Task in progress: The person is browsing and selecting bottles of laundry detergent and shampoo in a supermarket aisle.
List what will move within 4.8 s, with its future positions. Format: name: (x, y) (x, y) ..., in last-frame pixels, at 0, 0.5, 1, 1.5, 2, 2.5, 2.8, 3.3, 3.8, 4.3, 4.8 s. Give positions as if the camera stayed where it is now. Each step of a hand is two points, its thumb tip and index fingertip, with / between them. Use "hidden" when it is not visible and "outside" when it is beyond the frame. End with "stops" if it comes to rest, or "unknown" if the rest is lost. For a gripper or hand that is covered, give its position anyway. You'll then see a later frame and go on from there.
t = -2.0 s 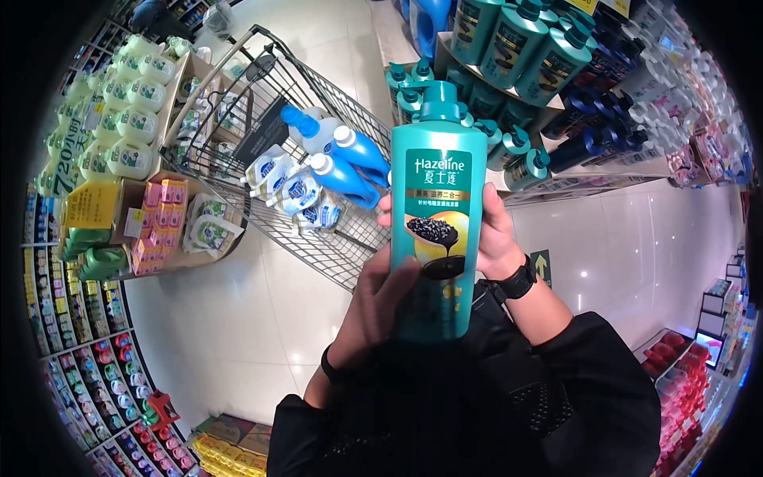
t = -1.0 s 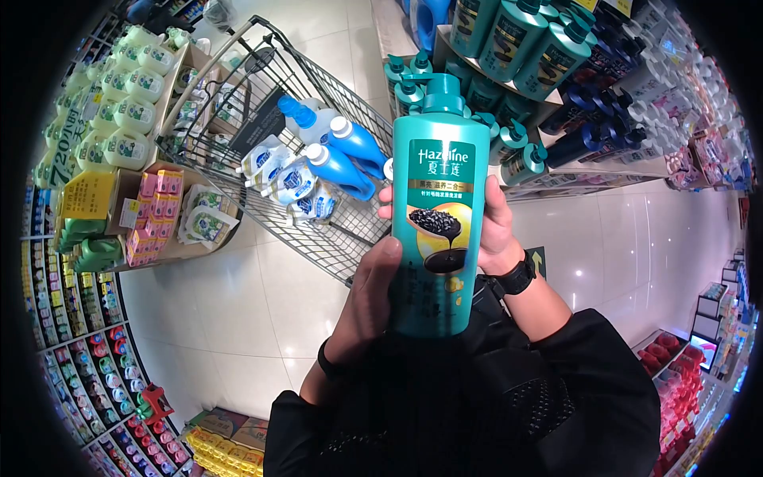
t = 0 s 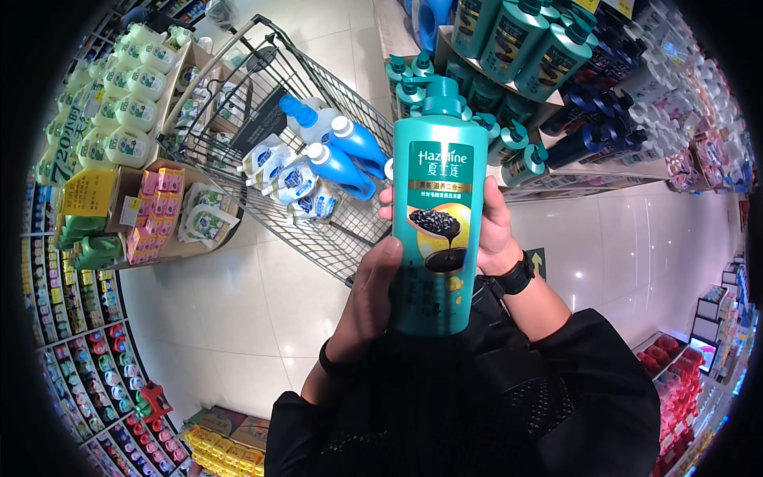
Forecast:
teal Hazeline shampoo pump bottle: (438, 212) (437, 210) (424, 188) (367, 205) (366, 197) (408, 210) (385, 214) (350, 194) (375, 196) (375, 182) (378, 186)
left hand: (390, 235)/(429, 246) (388, 232)/(429, 245) (444, 271)/(411, 211) (296, 280)/(420, 240) (297, 251)/(415, 227) (412, 275)/(388, 215) (383, 253)/(351, 211) (353, 265)/(345, 260) (364, 269)/(353, 264) (367, 269)/(356, 263) (372, 251)/(366, 248)
right hand: (497, 171)/(400, 164) (494, 170)/(398, 165) (436, 174)/(412, 159) (408, 207)/(381, 165) (405, 183)/(383, 166) (421, 153)/(430, 151) (372, 194)/(388, 178) (350, 189)/(354, 170) (373, 193)/(376, 175) (370, 192)/(376, 176) (451, 187)/(456, 189)

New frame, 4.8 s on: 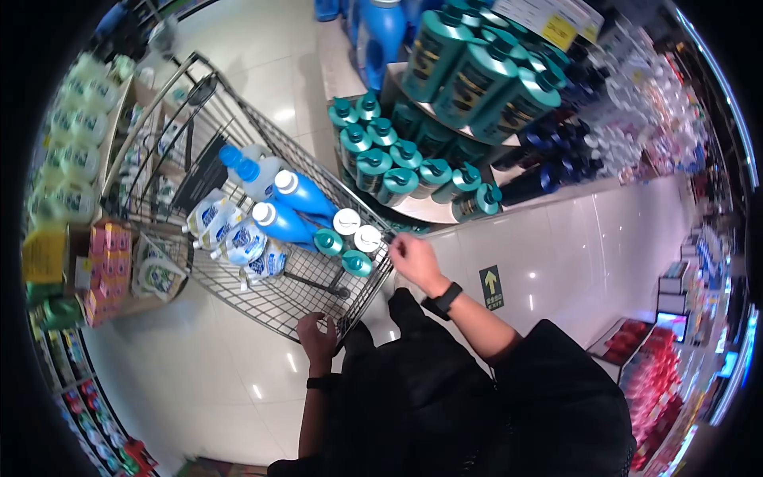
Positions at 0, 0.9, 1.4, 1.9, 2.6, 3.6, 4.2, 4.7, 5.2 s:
teal Hazeline shampoo pump bottle: (396, 186) (389, 180) (427, 208) (452, 293) (378, 331) (377, 331) (378, 331) (394, 350) (365, 347)
left hand: (332, 318)/(326, 316) (387, 281)/(380, 269) (408, 264)/(384, 229) (455, 350)/(445, 295) (402, 381)/(388, 338) (343, 357)/(384, 335) (355, 364)/(381, 337) (394, 399)/(394, 332) (344, 399)/(400, 358)
right hand: (403, 247)/(408, 247) (389, 185)/(402, 170) (422, 216)/(440, 199) (476, 238)/(478, 235) (406, 282)/(369, 267) (410, 271)/(361, 262) (409, 274)/(362, 271) (428, 363)/(357, 291) (378, 314)/(359, 289)

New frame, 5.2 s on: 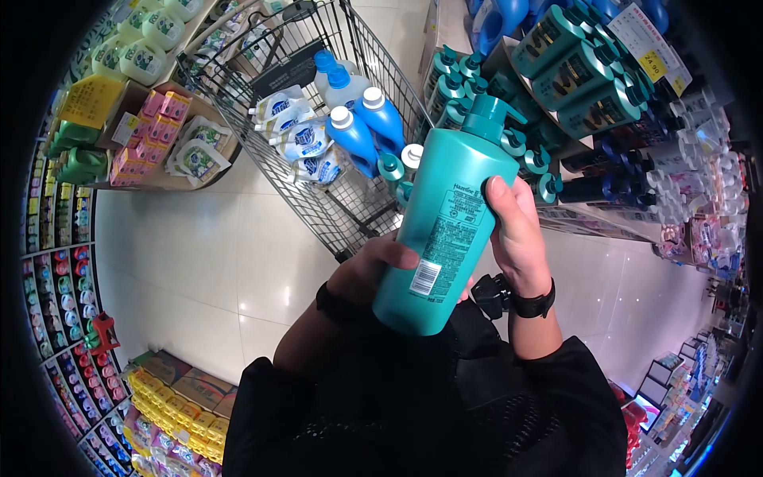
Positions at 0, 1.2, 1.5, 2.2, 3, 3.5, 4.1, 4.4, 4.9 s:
teal Hazeline shampoo pump bottle: (447, 221) (363, 189) (364, 186) (373, 173) (369, 181) stops
teal Hazeline shampoo pump bottle: (453, 119) (453, 119) (453, 119) (453, 119) (453, 119) (454, 121) (499, 176) (451, 195) (393, 201)
left hand: (413, 256)/(471, 251) (349, 248)/(344, 238) (350, 251)/(347, 244) (355, 248)/(352, 241) (441, 178)/(433, 160) (455, 157)/(445, 137) (493, 216)/(485, 168) (456, 253)/(454, 200) (384, 257)/(388, 215)
right hand: (491, 176)/(465, 164) (360, 185)/(379, 169) (362, 186)/(374, 167) (364, 186)/(375, 171) (464, 115)/(476, 104) (457, 117)/(470, 109) (541, 150)/(559, 147) (491, 120)/(501, 117) (419, 168)/(390, 168)

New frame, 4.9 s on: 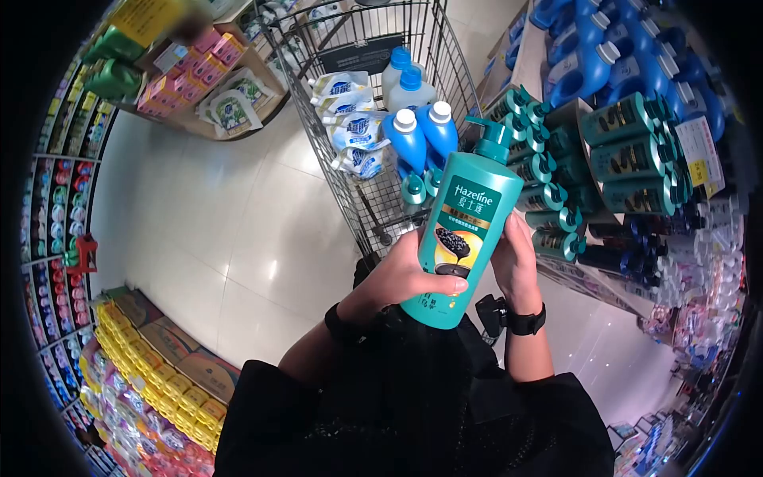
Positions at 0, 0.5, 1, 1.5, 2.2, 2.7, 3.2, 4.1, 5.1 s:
teal Hazeline shampoo pump bottle: (464, 229) (462, 237) (470, 241) (480, 244) (493, 262) (444, 255) (479, 243) (419, 222) (423, 231)
metal wire shopping cart: (381, 125) (381, 125) (381, 125) (381, 125) (381, 125) (381, 125) (381, 125) (381, 125) (396, 116)
left hand: (467, 287)/(471, 246) (461, 283)/(467, 250) (441, 235)/(472, 244) (450, 237)/(480, 241) (467, 261)/(481, 255) (425, 278)/(478, 266) (460, 276)/(449, 220) (384, 259)/(382, 253) (378, 228)/(368, 224)
right hand: (514, 215)/(482, 201) (511, 214)/(474, 198) (523, 220)/(483, 206) (538, 226)/(490, 205) (545, 270)/(478, 201) (482, 235)/(471, 213) (488, 233)/(505, 217) (418, 228)/(433, 212) (422, 251)/(431, 249)

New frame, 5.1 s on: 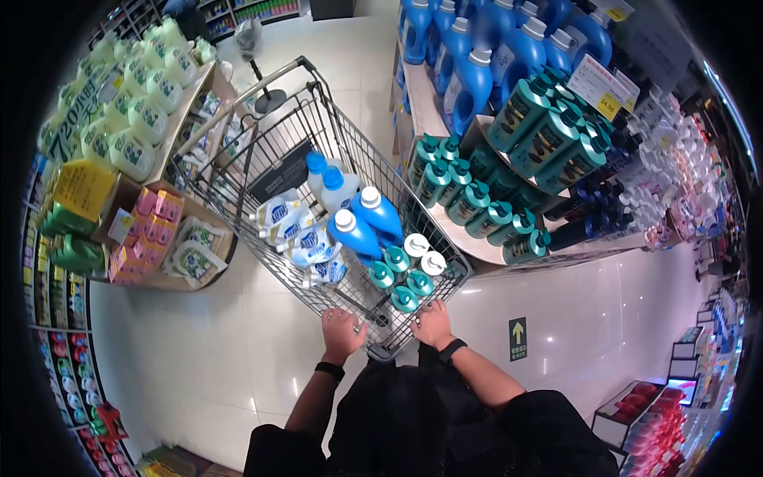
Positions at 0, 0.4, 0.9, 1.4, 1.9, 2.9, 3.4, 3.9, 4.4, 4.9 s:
metal wire shopping cart: (334, 224) (324, 227) (339, 262) (347, 270) (327, 297) (250, 358) (209, 373) (176, 377) (152, 381) (138, 390)
left hand: (367, 326)/(357, 327) (347, 313)/(338, 314) (322, 307)/(319, 310) (331, 322)/(324, 325) (345, 363)/(340, 365) (334, 415)/(323, 416) (283, 418)/(276, 421) (233, 414)/(228, 416) (197, 409)/(196, 414) (172, 411)/(173, 416)
right hand: (413, 324)/(420, 318) (413, 324)/(422, 319) (415, 322)/(423, 320) (422, 326)/(430, 323) (433, 340)/(439, 337) (392, 343)/(392, 339) (322, 343)/(323, 338) (254, 340)/(255, 337) (199, 344)/(200, 342) (167, 351)/(167, 350)

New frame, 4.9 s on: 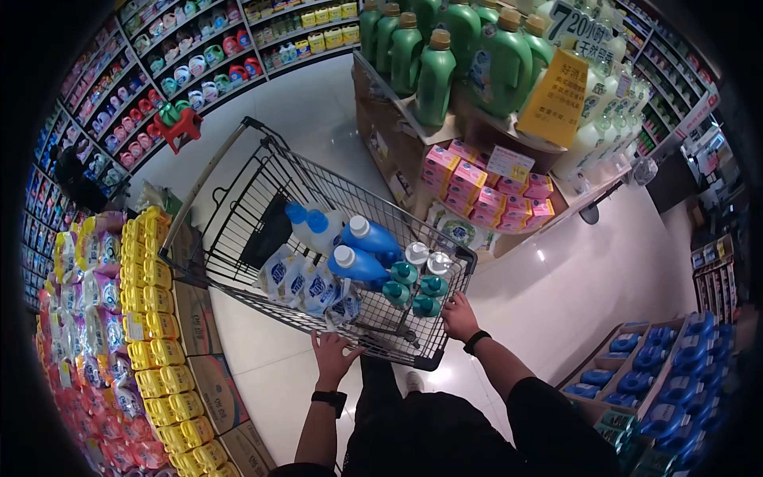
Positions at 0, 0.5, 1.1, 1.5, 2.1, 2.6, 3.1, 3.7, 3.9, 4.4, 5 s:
metal wire shopping cart: (328, 254) (281, 215) (261, 186) (262, 173) (265, 165) (280, 154) (279, 155) (253, 148) stops
white laundry detergent refill pouch: (342, 306) (342, 306) (342, 306) (342, 306) (342, 306) (342, 306) (279, 173) (256, 111) (264, 89) (297, 78) (326, 79)
left hand: (364, 352)/(350, 348) (316, 286)/(304, 286) (292, 229)/(282, 233) (286, 202)/(277, 207) (279, 175)/(269, 171) (261, 169)/(252, 171) (266, 171)/(258, 176) (239, 108)/(229, 110) (249, 83)/(242, 85) (253, 69)/(275, 73) (296, 88)/(309, 97)
right hand: (446, 319)/(445, 318) (397, 251)/(397, 249) (361, 189)/(359, 186) (345, 165)/(343, 157) (337, 135)/(334, 132) (328, 124)/(327, 121) (327, 124)/(327, 124) (298, 113)/(301, 99) (289, 92)/(289, 78) (310, 69)/(312, 74) (339, 68)/(339, 75)

